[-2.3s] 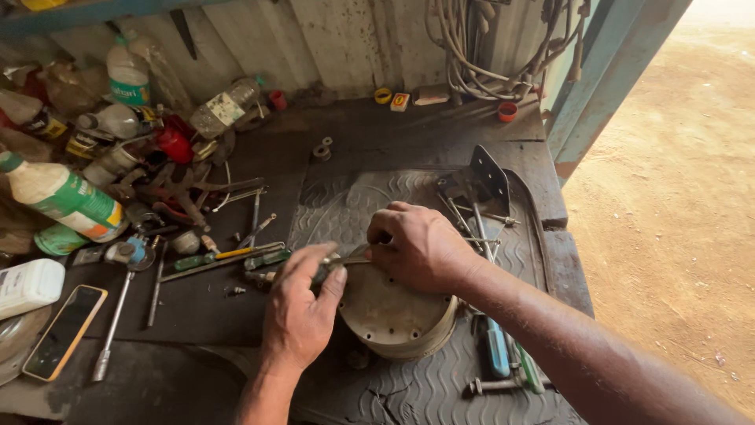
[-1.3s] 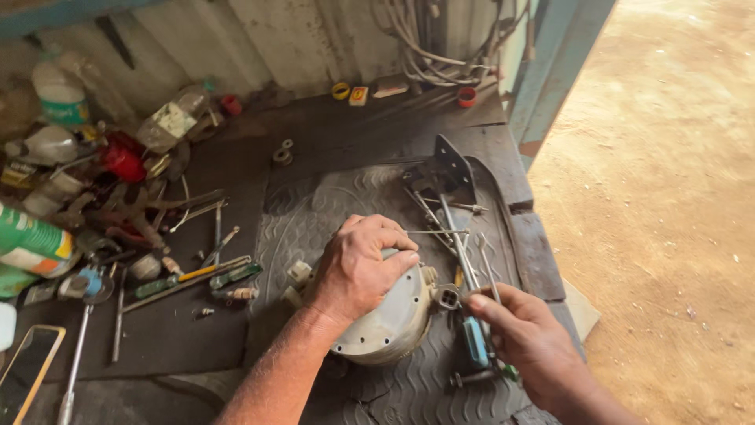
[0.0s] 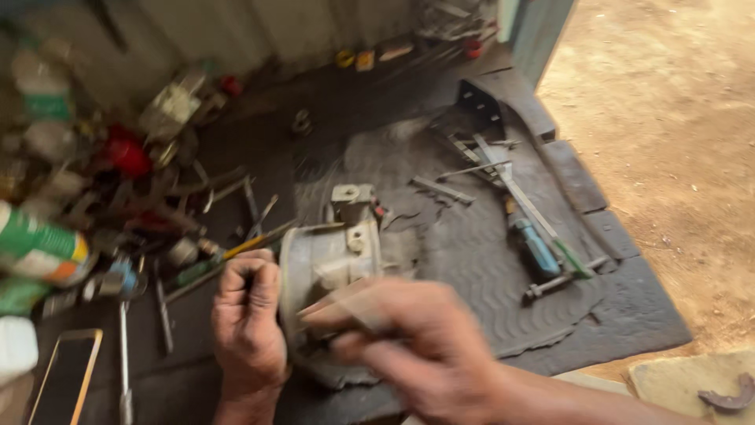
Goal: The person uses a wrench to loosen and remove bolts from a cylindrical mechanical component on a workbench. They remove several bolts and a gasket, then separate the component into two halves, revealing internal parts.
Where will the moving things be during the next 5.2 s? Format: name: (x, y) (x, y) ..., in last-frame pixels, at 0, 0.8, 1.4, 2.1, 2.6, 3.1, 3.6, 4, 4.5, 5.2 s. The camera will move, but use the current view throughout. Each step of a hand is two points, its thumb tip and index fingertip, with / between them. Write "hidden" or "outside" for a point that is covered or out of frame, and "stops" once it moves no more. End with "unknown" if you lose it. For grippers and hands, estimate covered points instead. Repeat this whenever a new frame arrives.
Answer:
cylindrical metal housing: (333, 277) (368, 247) (358, 266) (366, 273) (363, 271) (366, 267) (369, 265) (365, 270) (363, 282) (363, 282)
silver combination wrench: (360, 313) (443, 190) (430, 230) (438, 243) (431, 240) (426, 237) (427, 243) (423, 243) (435, 243) (287, 333)
round ribbed cover with spout: hidden (411, 226) (400, 258) (408, 263) (405, 259) (408, 255) (412, 257) (408, 262) (407, 277) (407, 277)
plain round metal cover plate: (287, 295) (333, 247) (333, 261) (338, 270) (333, 266) (336, 263) (338, 263) (335, 265) (337, 272) (337, 272)
left hand: (266, 269)/(273, 271) (315, 231)/(322, 197) (320, 259)/(336, 250) (326, 259)/(351, 263) (324, 274)/(342, 283) (328, 276)/(336, 278) (330, 261)/(359, 278) (323, 263)/(343, 272) (296, 263)/(318, 284) (296, 292)/(319, 304)
right hand: (364, 354)/(341, 333) (437, 212)/(417, 198) (397, 252)/(402, 247) (414, 265)/(421, 260) (409, 258)/(430, 265) (414, 252)/(439, 273) (413, 256)/(435, 265) (408, 258)/(430, 264) (420, 253)/(432, 252) (374, 334)/(373, 311)

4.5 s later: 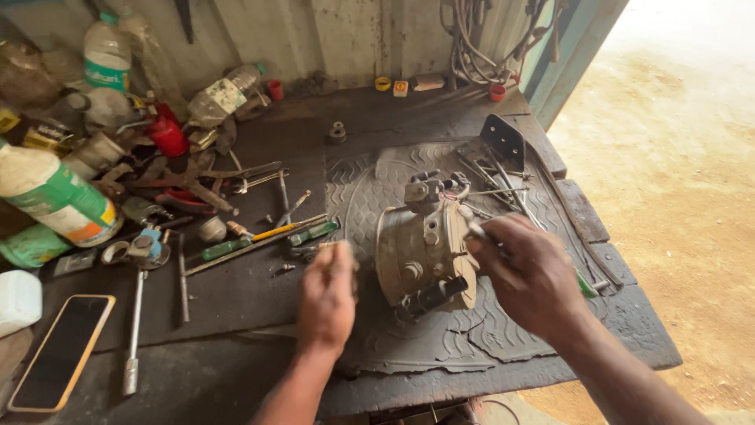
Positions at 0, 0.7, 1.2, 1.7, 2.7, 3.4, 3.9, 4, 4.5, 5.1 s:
silver combination wrench: (481, 234) (323, 310) (358, 323) (378, 322) hidden hidden (302, 242) (302, 279) (359, 320) (316, 323)
round ribbed cover with spout: (464, 256) (464, 256) (459, 243) (457, 239) (457, 237) (452, 245) stops
left hand: (340, 244)/(353, 270) (337, 271)/(354, 287) (368, 283)/(369, 264) (377, 282)/(374, 263) (384, 202)/(392, 201) (356, 266)/(365, 239) (315, 233)/(306, 210) (301, 223)/(304, 212) (364, 271)/(362, 264) (350, 255)/(357, 238)
right hand: (468, 240)/(475, 243) (440, 293)/(450, 266) (459, 256)/(459, 250) (454, 252)/(456, 249) (451, 249)/(464, 254) (446, 249)/(461, 268) (445, 243)/(463, 267) (444, 246)/(463, 267) (447, 246)/(460, 270) (447, 251)/(458, 255)

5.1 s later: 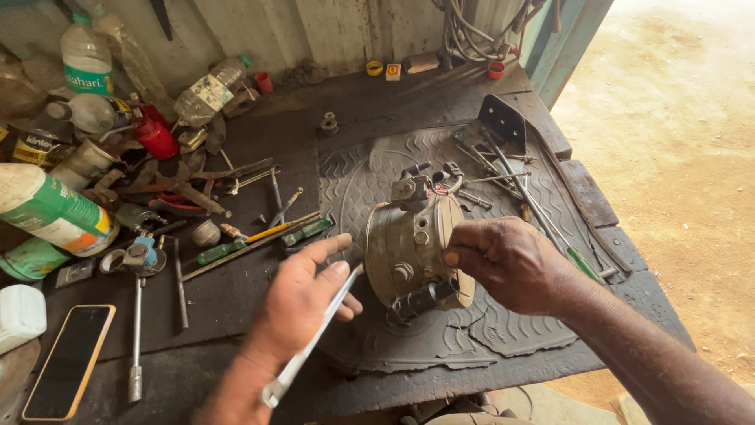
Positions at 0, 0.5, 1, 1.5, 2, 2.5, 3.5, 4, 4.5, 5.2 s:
silver combination wrench: (315, 334) (352, 216) (368, 210) (286, 236) (338, 361) (311, 227) (332, 194) (314, 209) (373, 196) (351, 244)
round ribbed cover with spout: (454, 244) (453, 243) (449, 242) (448, 256) (458, 254) (458, 257) (462, 255) (462, 257) stops
left hand: (345, 262)/(354, 242) (349, 197)/(368, 201) (355, 224)/(371, 215) (336, 259)/(326, 247) (352, 313)/(355, 293) (345, 240)/(348, 250) (356, 214)/(360, 226) (349, 227)/(354, 237) (380, 203)/(371, 220) (365, 255)/(376, 259)
right hand: (445, 255)/(458, 257) (445, 258)/(462, 261) (439, 255)/(454, 262) (551, 231)/(565, 242) (469, 228)/(482, 268) (450, 273)/(472, 272) (451, 280)/(469, 269) (443, 278)/(460, 278) (445, 281)/(441, 252) (447, 290)/(457, 283)

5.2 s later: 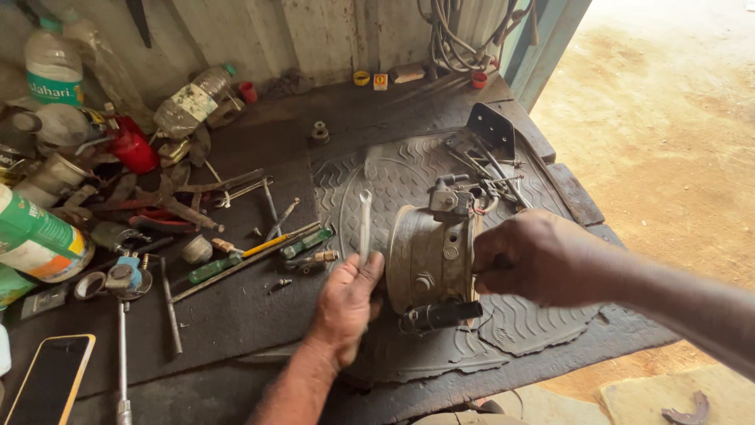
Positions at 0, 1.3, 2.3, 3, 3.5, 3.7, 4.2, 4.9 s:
cylindrical metal housing: (434, 262) (400, 240) stops
silver combination wrench: (363, 248) (331, 229) (449, 318) (587, 248) (572, 244) (569, 240) (558, 208) (543, 204)
long thin bolt: hidden (496, 246) (552, 247) (623, 245) (611, 244) (614, 229) (620, 224) (596, 226)
round ribbed cover with spout: (474, 260) (459, 241) stops
plain round metal cover plate: (392, 255) (358, 226) hidden hidden hidden hidden hidden hidden
left hand: (379, 258)/(389, 263) (348, 235)/(336, 244) (479, 307)/(470, 307) (602, 224)/(589, 222) (592, 224)/(577, 220) (587, 221)/(578, 216) (578, 207)/(581, 207) (563, 203)/(563, 204)
right hand: (473, 288)/(480, 281) (548, 234)/(571, 259) (590, 264)/(583, 278) (645, 263)/(633, 269) (637, 268)/(636, 269) (659, 247)/(648, 247) (653, 239)/(651, 239) (629, 235)/(607, 231)

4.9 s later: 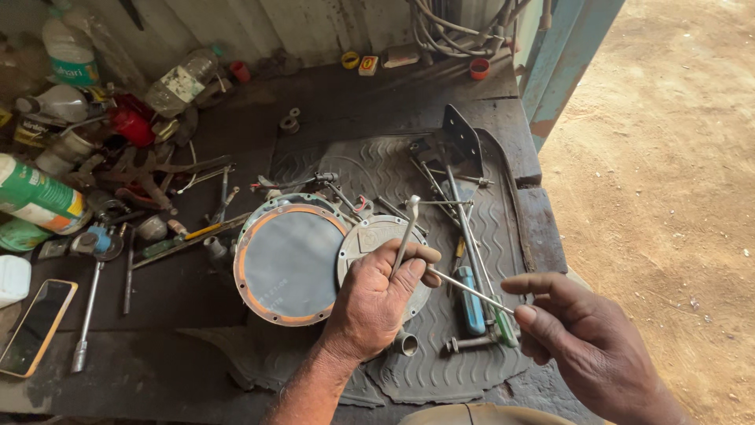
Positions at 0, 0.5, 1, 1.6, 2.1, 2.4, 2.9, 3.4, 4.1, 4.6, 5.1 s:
silver combination wrench: (399, 257) (380, 270) (376, 276) (383, 280) (379, 269) (378, 273) (200, 315) (169, 326) (208, 267) (227, 285) (156, 319)
long thin bolt: (472, 292) (465, 280) (460, 284) (471, 288) (450, 299) (454, 299) hidden hidden hidden hidden hidden
round ribbed cover with spout: (377, 254) (377, 254) (377, 254) (377, 254) (377, 254) (377, 254) (377, 254) (420, 265) (495, 247) (433, 200) (374, 176)
flat gray diaphragm with orange gasket rim: (294, 263) (294, 263) (294, 263) (294, 263) (294, 263) (294, 263) (294, 263) (294, 263) (294, 263) (294, 263) (261, 291)
left hand: (418, 262)/(431, 260) (404, 266)/(416, 263) (400, 264)/(415, 273) (412, 264)/(423, 272) (405, 259)/(416, 269) (405, 268)/(418, 270) (225, 305)/(222, 294) (190, 319)/(191, 309) (213, 276)/(204, 259) (238, 283)/(232, 266) (205, 318)/(205, 313)
right hand: (521, 308)/(508, 294) (529, 304)/(517, 290) (514, 304)/(518, 287) (524, 290)/(519, 316) (480, 317)/(487, 335) (501, 303)/(513, 341) (388, 319)/(409, 264) (450, 300)/(436, 275) (515, 319)/(500, 294) (448, 236)/(446, 212) (319, 297)/(336, 284)

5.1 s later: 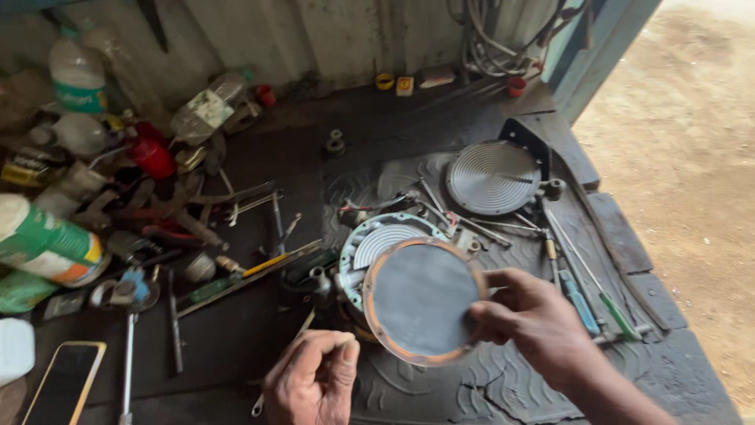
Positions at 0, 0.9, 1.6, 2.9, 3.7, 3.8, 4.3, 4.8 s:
cylindrical metal housing: (389, 260) (389, 260) (442, 273) (539, 282) (542, 289) (541, 286) (522, 307) (458, 299)
flat gray diaphragm with orange gasket rim: (423, 301) (228, 339) stops
wrinkled diaphragm with metal center disc: hidden hidden hidden (271, 224) (243, 265) (215, 326) hidden hidden
plain round metal cover plate: hidden hidden hidden (257, 280) (298, 254) (298, 254) (286, 261) (445, 147)
left hand: (353, 342)/(345, 338) (187, 332)/(141, 312) (433, 301)/(412, 270) (234, 213)/(227, 193) (213, 224)/(220, 210) (232, 282)/(246, 270) (262, 249)/(248, 232) (421, 125)/(416, 116)
right hand: (472, 302)/(471, 289) (486, 332)/(489, 312) (477, 320)/(484, 258) (565, 348)/(651, 281) (574, 355)/(654, 286) (573, 353)/(653, 285) (549, 352)/(612, 315) (492, 359)/(493, 346)

